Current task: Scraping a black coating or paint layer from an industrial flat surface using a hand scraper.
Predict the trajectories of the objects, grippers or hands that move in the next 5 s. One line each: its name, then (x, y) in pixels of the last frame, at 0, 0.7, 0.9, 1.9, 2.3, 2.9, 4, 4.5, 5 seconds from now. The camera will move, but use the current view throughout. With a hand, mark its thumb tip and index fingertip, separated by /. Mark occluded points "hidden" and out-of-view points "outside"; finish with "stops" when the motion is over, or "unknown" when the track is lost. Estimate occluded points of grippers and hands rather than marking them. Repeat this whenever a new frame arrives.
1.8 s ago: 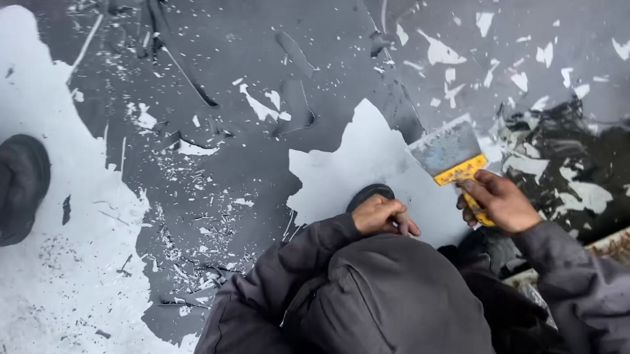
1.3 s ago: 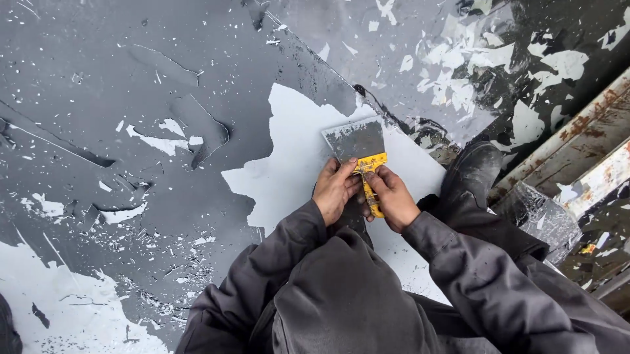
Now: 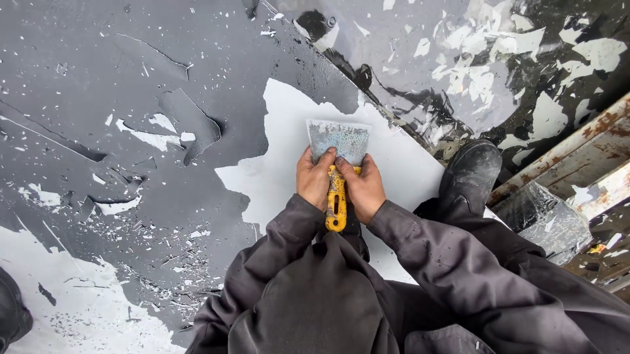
yellow-handled metal scraper: (338, 163) (336, 153) (335, 113) (319, 169) (314, 167) (342, 131) (297, 151) (296, 121) (408, 58)
left hand: (330, 150)/(332, 143) (324, 129)/(328, 130) (320, 91)/(323, 94) (307, 147)/(311, 146) (300, 148)/(303, 143) (328, 112)/(333, 105) (283, 140)/(283, 145) (283, 112)/(286, 110) (270, 40)/(246, 9)
right hand: (341, 158)/(344, 152) (342, 144)/(341, 143) (341, 104)/(343, 98) (333, 153)/(326, 152) (326, 151)/(318, 151) (355, 112)/(347, 110) (306, 162)/(302, 165) (305, 137)/(304, 143) (397, 79)/(399, 77)

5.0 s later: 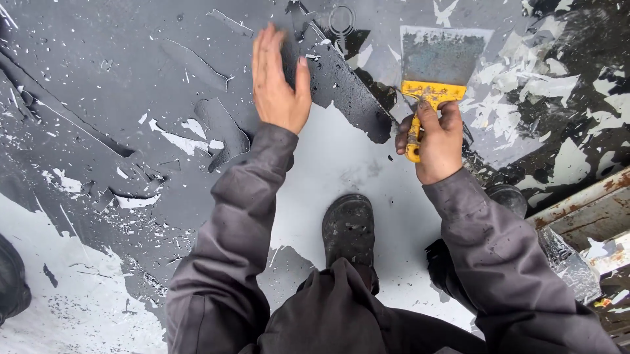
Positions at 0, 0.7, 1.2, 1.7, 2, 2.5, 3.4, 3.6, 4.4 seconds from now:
yellow-handled metal scraper: (435, 85) (399, 19) (405, 12) (394, 24) (268, 122) (371, 152) (326, 163) (325, 151) (325, 168)
left hand: (300, 60)/(280, 31) (286, 57)/(286, 50) unknown
right hand: (423, 104)/(424, 102) (411, 33)/(411, 29) (412, 25)/(411, 29) (395, 43)/(400, 44) (286, 134)/(294, 122) (370, 170)/(362, 173) (333, 145)/(332, 147) (332, 133)/(329, 135) (339, 163)/(334, 161)

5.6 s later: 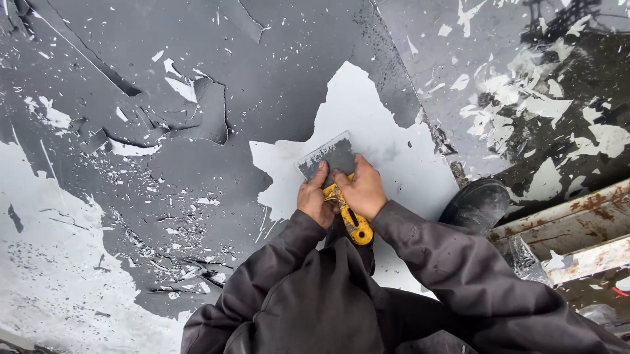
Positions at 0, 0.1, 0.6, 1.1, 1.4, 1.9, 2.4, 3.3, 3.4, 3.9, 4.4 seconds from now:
yellow-handled metal scraper: (338, 182) (332, 171) (329, 171) (314, 179) (316, 195) (301, 213) (302, 210) (303, 213) (305, 214) (252, 191) (318, 199)
left hand: (322, 157)/(331, 168) (315, 153)/(321, 166) (316, 147)/(314, 157) (300, 168)/(306, 163) (301, 186)/(310, 185) (283, 204)/(299, 199) (281, 202)/(303, 199) (280, 205)/(291, 200) (283, 206)/(294, 201) (232, 189)/(241, 185) (299, 185)/(311, 183)
right hand: (338, 171)/(346, 161) (336, 165)/(343, 157) (330, 157)/(336, 151) (314, 164)/(318, 158) (312, 187)/(320, 176) (292, 209)/(302, 192) (290, 205)/(296, 196) (290, 207)/(292, 199) (293, 207)/(295, 198) (242, 186)/(243, 178) (321, 185)/(322, 181)

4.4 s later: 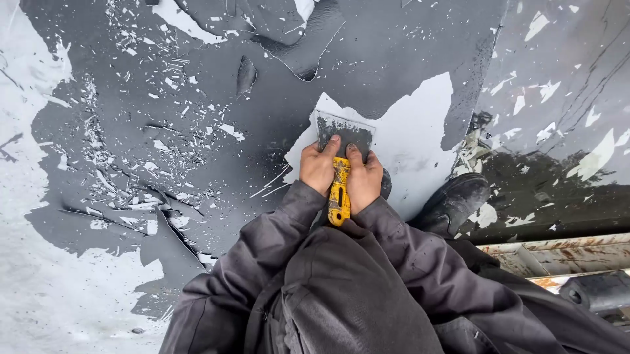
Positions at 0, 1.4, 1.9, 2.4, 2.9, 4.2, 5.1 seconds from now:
yellow-handled metal scraper: (343, 160) (364, 155) (375, 115) (355, 149) (402, 74) (311, 141) (406, 71)
left hand: (336, 138)/(344, 142) (361, 132)/(364, 136) (368, 95)/(369, 98) (357, 125)/(358, 132) (408, 43)/(411, 53) (248, 141)/(243, 139) (252, 133)/(244, 131)
right hand: (354, 148)/(348, 147) (377, 139)/(372, 139) (392, 96)/(387, 95) (369, 139)/(363, 141) (423, 62)/(414, 63) (310, 153)/(304, 156) (403, 86)/(392, 87)

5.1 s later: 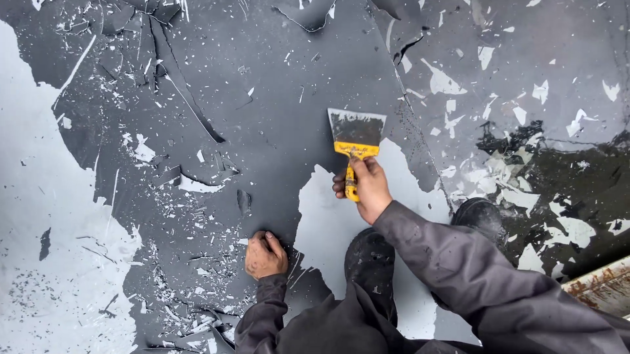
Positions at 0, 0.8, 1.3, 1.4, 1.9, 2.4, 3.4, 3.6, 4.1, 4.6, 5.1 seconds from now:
yellow-handled metal scraper: (355, 146) (347, 204) (347, 211) (345, 211) (347, 208) (356, 140) (366, 143) (385, 160) (359, 214) (361, 152) (374, 199)
left hand: (269, 233)/(263, 234) (283, 210)/(280, 210) (325, 202)/(329, 204) (332, 197)/(334, 199) (335, 187)/(339, 191) (342, 129)/(343, 136) (364, 108)/(362, 115) (378, 130)/(376, 132) (340, 196)/(341, 197) (355, 117)/(353, 121) (364, 173)/(363, 177)
right hand: (357, 158)/(353, 160) (346, 207)/(342, 211) (350, 206)/(358, 202) (349, 207)/(358, 201) (351, 197)/(353, 194) (360, 138)/(360, 138) (380, 122)/(378, 123) (394, 143)/(393, 142) (363, 203)/(365, 199) (372, 134)/(371, 133) (381, 184)/(380, 182)

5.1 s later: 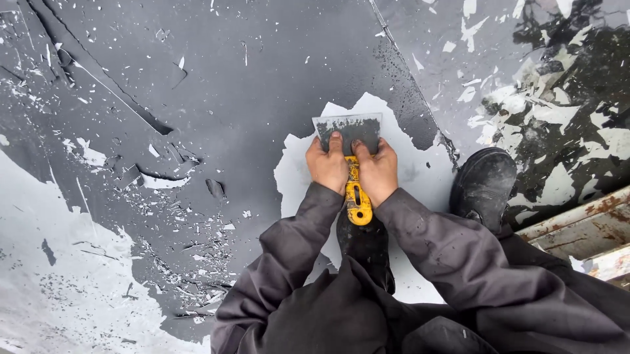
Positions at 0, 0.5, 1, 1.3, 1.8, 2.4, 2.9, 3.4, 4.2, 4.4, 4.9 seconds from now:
yellow-handled metal scraper: (352, 160) (369, 82) (365, 129) (389, 96) (347, 162) (354, 146) (357, 150) (365, 179) (374, 188) (384, 188) (380, 178)
left hand: (336, 132)/(338, 136) (355, 45)/(357, 49) (357, 98)/(357, 100) (378, 65)/(377, 67) (350, 134)/(342, 137) (359, 118)/(355, 122) (358, 126)/(360, 121) (364, 150)/(362, 150) (367, 162)/(367, 161) (371, 166)/(369, 163) (368, 148)/(368, 144)
right hand: (356, 142)/(356, 138) (379, 61)/(376, 58) (374, 118)/(372, 117) (400, 79)/(396, 79) (360, 159)/(352, 164) (370, 138)/(362, 142) (372, 146)/(365, 148) (379, 169)/(371, 169) (385, 176)/(385, 177) (392, 174)/(387, 174) (391, 155)/(388, 156)

